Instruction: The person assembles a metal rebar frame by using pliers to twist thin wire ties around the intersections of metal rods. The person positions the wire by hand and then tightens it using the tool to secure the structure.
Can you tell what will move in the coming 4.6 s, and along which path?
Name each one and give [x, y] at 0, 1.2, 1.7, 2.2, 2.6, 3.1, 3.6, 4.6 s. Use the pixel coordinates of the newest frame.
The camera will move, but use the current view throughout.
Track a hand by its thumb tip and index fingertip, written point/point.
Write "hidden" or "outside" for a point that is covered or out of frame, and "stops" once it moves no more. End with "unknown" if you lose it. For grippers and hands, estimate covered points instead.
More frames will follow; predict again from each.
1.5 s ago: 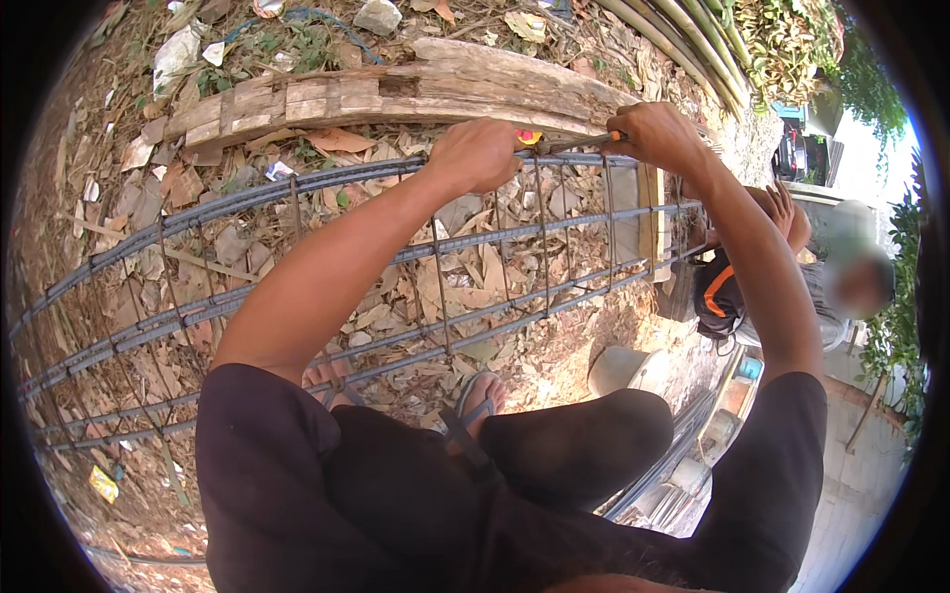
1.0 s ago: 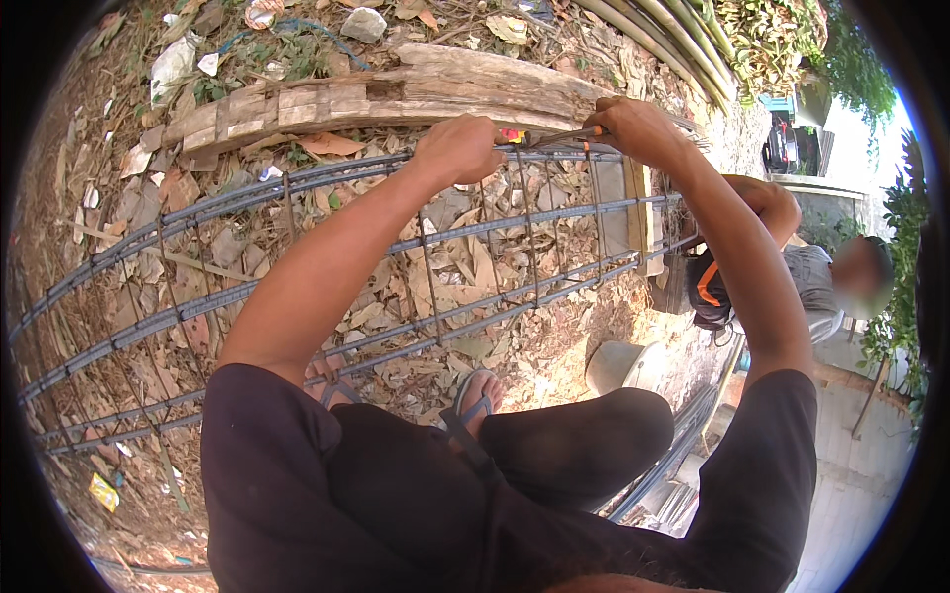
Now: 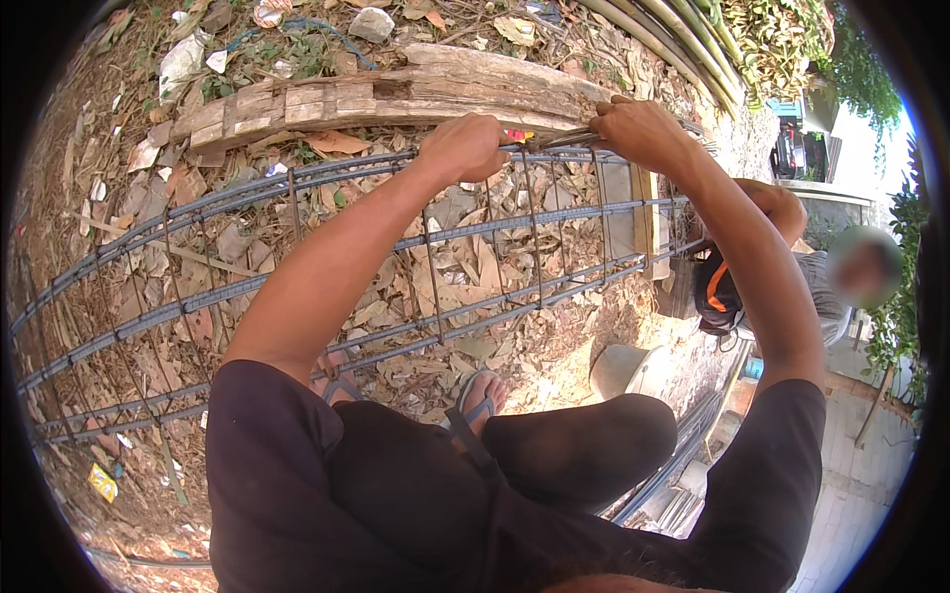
pliers with black and orange handles: [579, 139] [623, 153] [621, 145] [619, 144] [614, 131] [614, 137] [600, 218] [650, 225]
left hand: [499, 160]/[492, 151] [613, 170]/[605, 125] [595, 162]/[595, 124] [601, 152]/[597, 125] [605, 157]/[599, 137] [607, 170]/[609, 132] [527, 60]/[541, 91] [546, 83]/[537, 90]
right hand: [595, 147]/[605, 133] [648, 159]/[646, 136] [647, 179]/[662, 168] [635, 154]/[649, 148] [639, 132]/[639, 122] [636, 155]/[638, 136] [621, 263]/[602, 236] [656, 253]/[662, 237]

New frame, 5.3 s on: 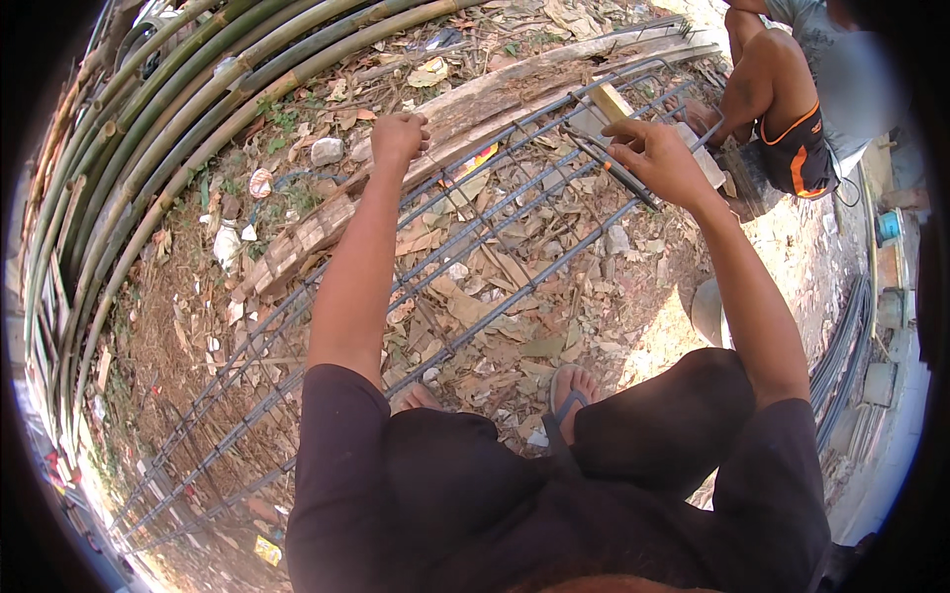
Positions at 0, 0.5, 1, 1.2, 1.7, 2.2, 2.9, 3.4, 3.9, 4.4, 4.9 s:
thin wire tie: hidden hidden hidden [502, 189] [495, 170] [493, 196] [491, 228] [475, 231] [476, 229] [471, 205] [468, 197]
left hand: [425, 117]/[429, 128] [445, 200]/[447, 196] [472, 114]/[471, 121] [494, 183]/[491, 182] [481, 165]/[477, 165] [481, 82]/[474, 98] [460, 225]/[451, 246] [454, 215]/[446, 233] [457, 215]/[455, 216] [467, 221]/[464, 214] [470, 213]/[465, 211]
right hand: [614, 146]/[612, 131] [566, 174]/[555, 141] [587, 149]/[575, 106] [597, 149]/[594, 107] [518, 155]/[514, 121] [597, 127]/[588, 117] [542, 237]/[546, 241] [507, 240]/[507, 244] [495, 249]/[497, 250] [483, 191]/[489, 188] [481, 196]/[484, 185]

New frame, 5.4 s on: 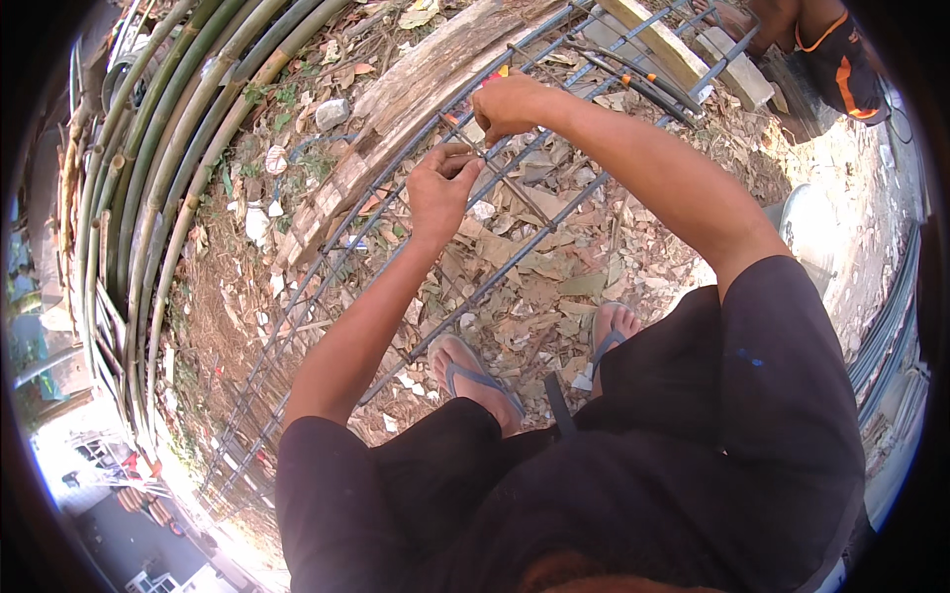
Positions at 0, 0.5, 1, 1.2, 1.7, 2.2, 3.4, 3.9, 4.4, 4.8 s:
pliers with black and orange handles: [631, 76] [631, 76] [631, 76] [631, 76] [631, 76] [631, 76] [598, 109] [551, 81] [552, 72] [550, 92]
thin wire tie: [481, 150] [491, 157] [489, 159] [491, 153] [497, 151] [495, 159] hidden [502, 148] stops
left hand: [482, 161]/[474, 156] [487, 167]/[473, 157] [487, 167]/[477, 156] [489, 167]/[480, 160] [495, 165]/[489, 165] [497, 167]/[492, 167] [483, 188]/[469, 172] [478, 204]/[462, 205] [479, 199]/[466, 209] [479, 200]/[466, 212]
right hand: [493, 143]/[494, 127] [540, 183]/[521, 158] [527, 181]/[511, 160] [524, 167]/[523, 158] [513, 151]/[517, 146] [514, 149]/[519, 145] [637, 139]/[626, 116] [579, 68]/[550, 56] [579, 56]/[537, 47] [575, 71]/[549, 66]

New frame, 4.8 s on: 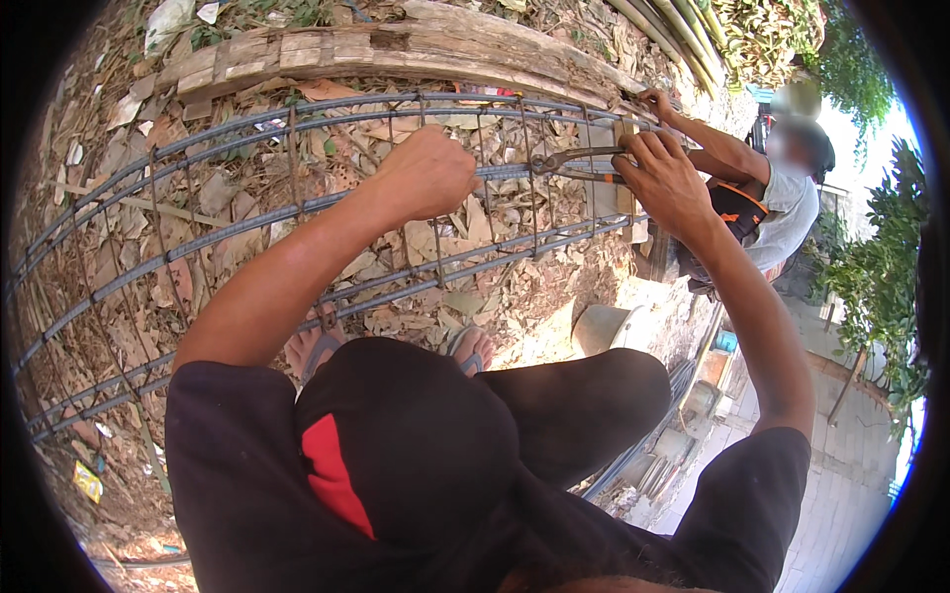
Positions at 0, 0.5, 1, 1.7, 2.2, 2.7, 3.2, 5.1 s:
pliers with black and orange handles: [591, 163] [597, 185] [591, 187] [578, 197] [598, 185] [616, 183] [621, 180] hidden
left hand: [475, 187]/[444, 185] [475, 186]/[444, 183] [472, 185]/[443, 184] [495, 208]/[538, 136] [602, 209]/[610, 152] [607, 201]/[615, 175] [607, 208]/[600, 190] [722, 159]/[709, 141]
right hand: [632, 176]/[619, 157] [610, 221]/[625, 207] [608, 193]/[608, 206] [602, 242]/[617, 214] [616, 205]/[638, 198] [649, 193]/[652, 174] [659, 185]/[659, 174] [714, 183]/[719, 157]

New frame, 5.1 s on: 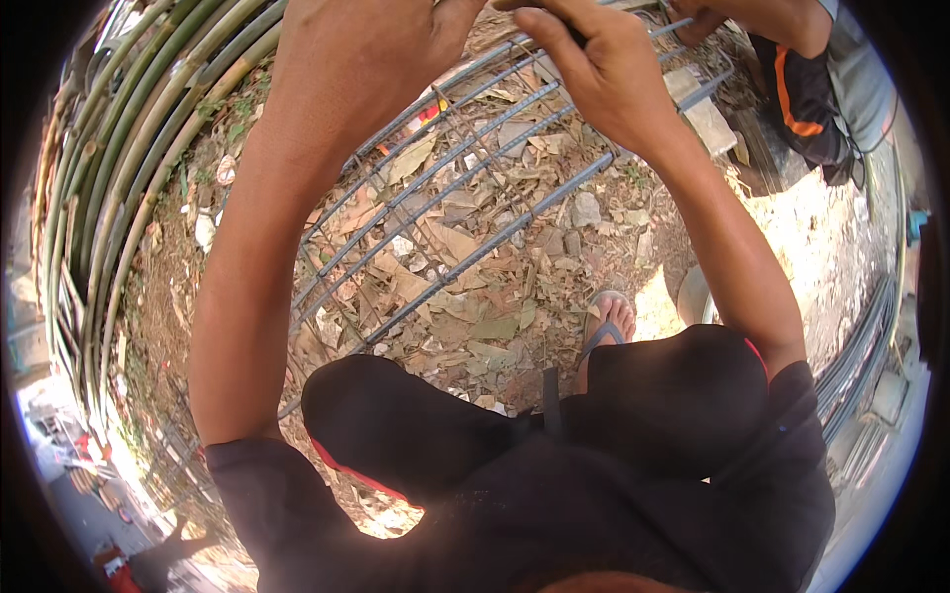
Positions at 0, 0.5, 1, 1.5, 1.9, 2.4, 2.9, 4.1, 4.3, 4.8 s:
thin wire tie: hidden hidden [623, 151] [544, 233] [526, 231] [527, 226] [521, 220] hidden hidden hidden
left hand: [456, 4]/[422, 15] outside [598, 147]/[571, 128] [533, 223]/[504, 256] [519, 224]/[504, 226] [513, 225]/[491, 229] [505, 208]/[498, 217] [531, 188]/[522, 185] [533, 186]/[524, 187] [546, 190]/[532, 189]
right hand: [515, 30]/outside [576, 27]/[545, 14] [634, 153]/[619, 159] [558, 257]/[551, 264] [527, 246]/[519, 255] [540, 239]/[531, 248] [537, 233]/[529, 238] [555, 208]/[545, 199] [563, 202]/[555, 190] [556, 202]/[547, 193]

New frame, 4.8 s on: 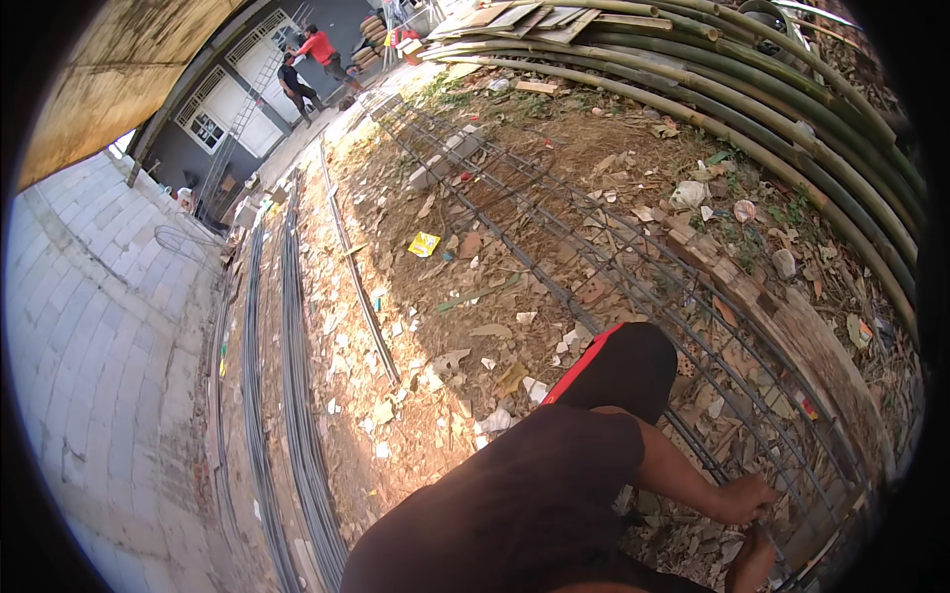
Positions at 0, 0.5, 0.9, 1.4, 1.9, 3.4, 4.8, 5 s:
left hand: [756, 518]/[758, 507] [751, 522]/[755, 510] [753, 526]/[762, 513] [749, 524]/[756, 514] [746, 525]/[752, 516] [744, 518]/[744, 508] [750, 522]/[742, 517] [750, 525]/[741, 517]
right hand: [755, 530]/[758, 520] [774, 525]/[775, 526] [783, 528]/[791, 519] [763, 530]/[784, 505] [749, 532]/[768, 523] [757, 524]/[741, 532] [748, 526]/[738, 527] [745, 540]/[743, 536]

